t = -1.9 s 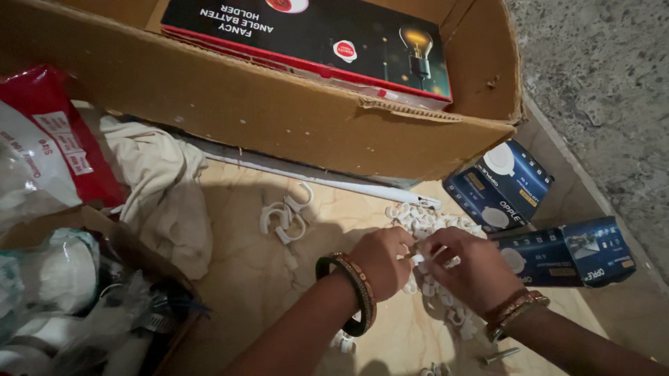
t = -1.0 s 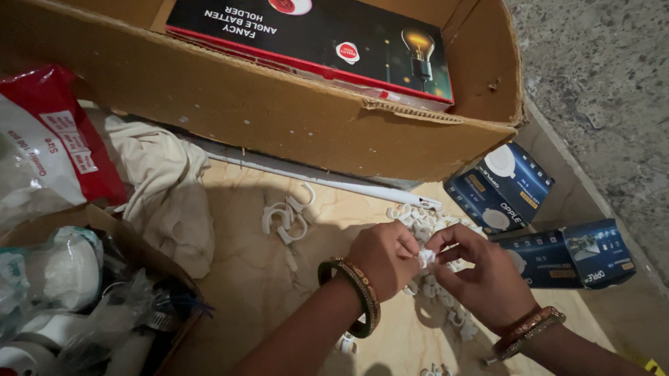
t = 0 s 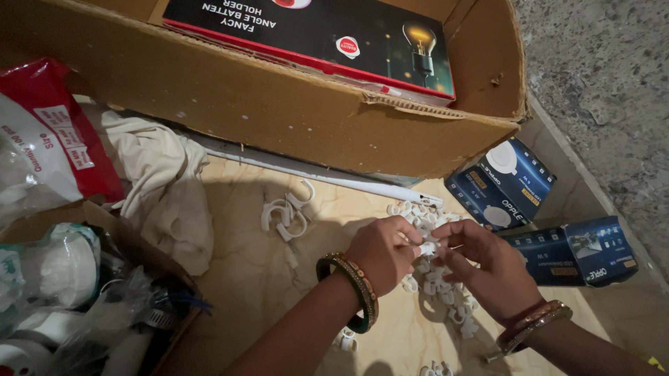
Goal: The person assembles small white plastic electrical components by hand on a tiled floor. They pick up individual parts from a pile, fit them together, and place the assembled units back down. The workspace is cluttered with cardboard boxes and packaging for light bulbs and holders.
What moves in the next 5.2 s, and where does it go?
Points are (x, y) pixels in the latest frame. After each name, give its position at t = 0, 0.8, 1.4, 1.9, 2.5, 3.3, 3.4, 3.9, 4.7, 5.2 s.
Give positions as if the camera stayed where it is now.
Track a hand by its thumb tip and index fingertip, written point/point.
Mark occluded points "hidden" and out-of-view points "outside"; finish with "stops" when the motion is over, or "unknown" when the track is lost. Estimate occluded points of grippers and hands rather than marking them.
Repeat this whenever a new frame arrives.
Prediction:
small white cable clip: (429, 249) (435, 253) (427, 264) (428, 248) (430, 254) (366, 284) (357, 289) (351, 300) hidden hidden
left hand: (417, 249)/(419, 245) (413, 251)/(422, 250) (414, 258)/(418, 249) (414, 251)/(413, 248) (415, 254)/(414, 256) (357, 288)/(355, 287) (338, 284)/(339, 283) (334, 295)/(330, 277) (413, 244)/(411, 230) (426, 257)/(415, 221)
right hand: (445, 252)/(438, 238) (443, 256)/(433, 246) (440, 250)/(430, 243) (438, 253)/(429, 242) (429, 266)/(430, 252) (373, 292)/(375, 283) (366, 295)/(368, 289) (361, 309)/(357, 297) (444, 240)/(444, 229) (434, 263)/(435, 220)

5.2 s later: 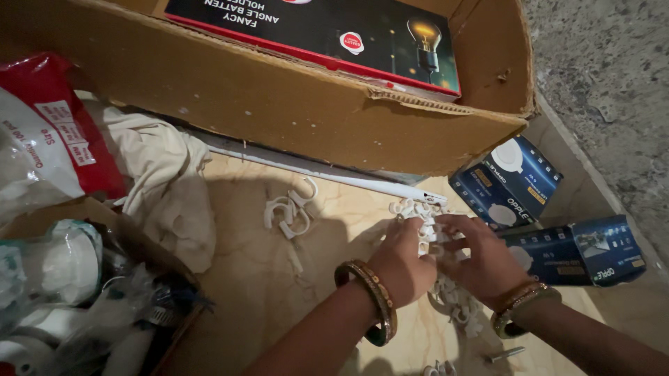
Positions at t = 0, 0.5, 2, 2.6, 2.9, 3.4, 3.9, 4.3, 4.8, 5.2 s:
small white cable clip: (425, 234) (426, 245) (424, 251) (431, 250) (426, 243) (421, 245) (423, 250) (422, 250) (413, 254) (378, 294)
left hand: (429, 257)/(417, 221) (431, 263)/(424, 228) (420, 267)/(416, 233) (421, 258)/(424, 236) (421, 252)/(418, 241) (416, 247)/(415, 239) (414, 246)/(406, 240) (417, 248)/(408, 236) (413, 255)/(405, 251) (365, 290)/(369, 281)
right hand: (437, 263)/(438, 219) (433, 265)/(437, 231) (427, 272)/(423, 247) (432, 259)/(439, 247) (431, 253)/(425, 241) (431, 252)/(422, 236) (427, 246)/(417, 237) (426, 248)/(417, 231) (419, 267)/(418, 235) (384, 292)/(387, 270)

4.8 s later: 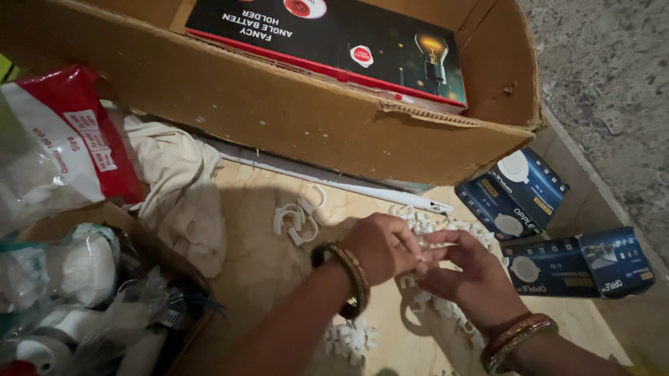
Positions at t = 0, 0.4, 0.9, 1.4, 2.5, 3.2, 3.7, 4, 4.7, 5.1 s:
small white cable clip: (421, 261) (386, 301) hidden hidden hidden hidden hidden hidden hidden hidden
small white cable clip: hidden hidden hidden hidden hidden hidden hidden (438, 266) (432, 236) (446, 262)
left hand: (421, 262)/(413, 258) (374, 296)/(377, 288) (364, 292)/(366, 292) (418, 279)/(418, 265) (423, 261)/(428, 251) (423, 260)/(425, 253) (410, 258)/(412, 253) (422, 283)/(419, 264) (419, 234)/(415, 235) (421, 251)/(421, 256)
right hand: (427, 275)/(426, 243) (392, 299)/(395, 278) (400, 298)/(391, 273) (439, 300)/(435, 259) (432, 293)/(433, 258) (444, 280)/(433, 255) (429, 285)/(419, 249) (427, 280)/(422, 253) (427, 246)/(431, 219) (438, 274)/(440, 257)

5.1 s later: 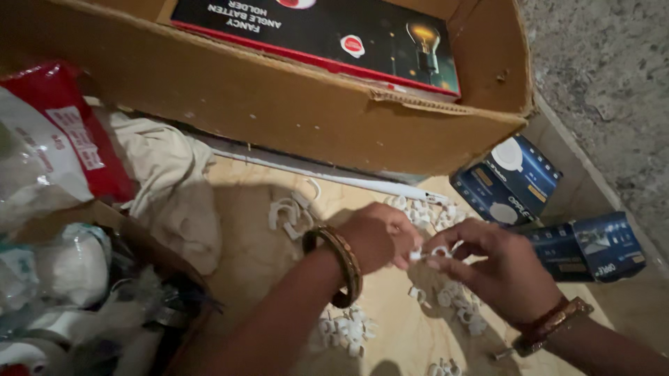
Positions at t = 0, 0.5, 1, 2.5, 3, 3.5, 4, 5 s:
small white cable clip: (440, 252) (475, 319) (463, 340) hidden hidden hidden hidden hidden
pile of white cable clips: (439, 235) (439, 235) (439, 235) (439, 235) (439, 235) (451, 228) (448, 229) (455, 218)
left hand: (415, 241)/(415, 247) (451, 315)/(440, 318) (442, 347)/(442, 340) (460, 321)/(462, 305) (421, 264)/(417, 271) (433, 279)/(435, 272) (422, 247)/(426, 222) (420, 246)/(423, 203)
right hand: (432, 263)/(434, 246) (473, 334)/(463, 309) (470, 346)/(463, 325) (458, 310)/(468, 280) (496, 283)/(508, 256) (475, 282)/(481, 250) (490, 275)/(497, 236) (479, 223)/(471, 187)

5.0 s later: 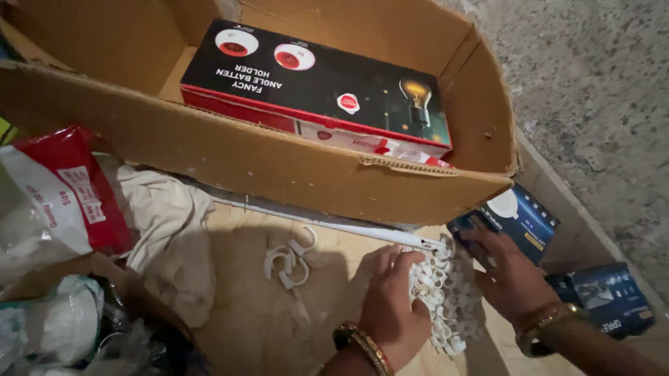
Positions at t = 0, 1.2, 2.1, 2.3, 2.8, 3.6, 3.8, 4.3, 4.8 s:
small white cable clip: hidden hidden (446, 287) (449, 278) (440, 279) (437, 287) (437, 290) (447, 307) (463, 338)
pile of white cable clips: (441, 292) (429, 299) (435, 295) stops
left hand: (416, 300)/(418, 257) (418, 309)/(417, 286) (412, 286)/(419, 270) (423, 291)/(423, 276) (428, 285)/(420, 271) (420, 284)/(426, 277) (422, 284)/(426, 277) (417, 305)/(425, 303) outside
right hand: (476, 273)/(468, 236) (436, 323)/(426, 288) (449, 295)/(453, 279) (450, 287)/(453, 273) (447, 290)/(444, 278) (437, 301)/(445, 272) (443, 303)/(447, 271) (459, 310)/(444, 297) (471, 337)/(464, 323)

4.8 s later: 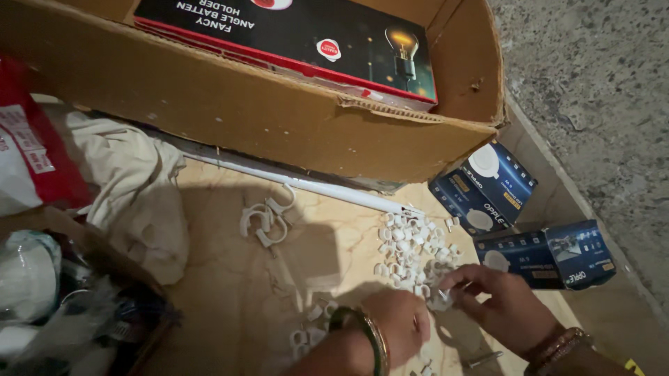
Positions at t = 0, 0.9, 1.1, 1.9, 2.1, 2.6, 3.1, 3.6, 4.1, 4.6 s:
small white cable clip: (443, 296) (421, 347) hidden hidden hidden hidden hidden hidden hidden hidden
left hand: (420, 332)/(425, 342) (410, 315)/(414, 324) (406, 302)/(410, 310) (411, 273)/(420, 281) (401, 242)/(410, 247) (362, 210)/(377, 207) (390, 213)/(401, 206) (409, 204)/(415, 201) (419, 240)/(421, 236) (410, 240)/(403, 233)
right hand: (451, 295)/(445, 282) (431, 344)/(419, 329) (422, 355)/(417, 345) (457, 293)/(450, 275) (461, 267)/(460, 257) (432, 255)/(427, 244) (434, 242)/(432, 230) (454, 244)/(454, 236) (471, 297)/(466, 289) (461, 309)/(450, 275)

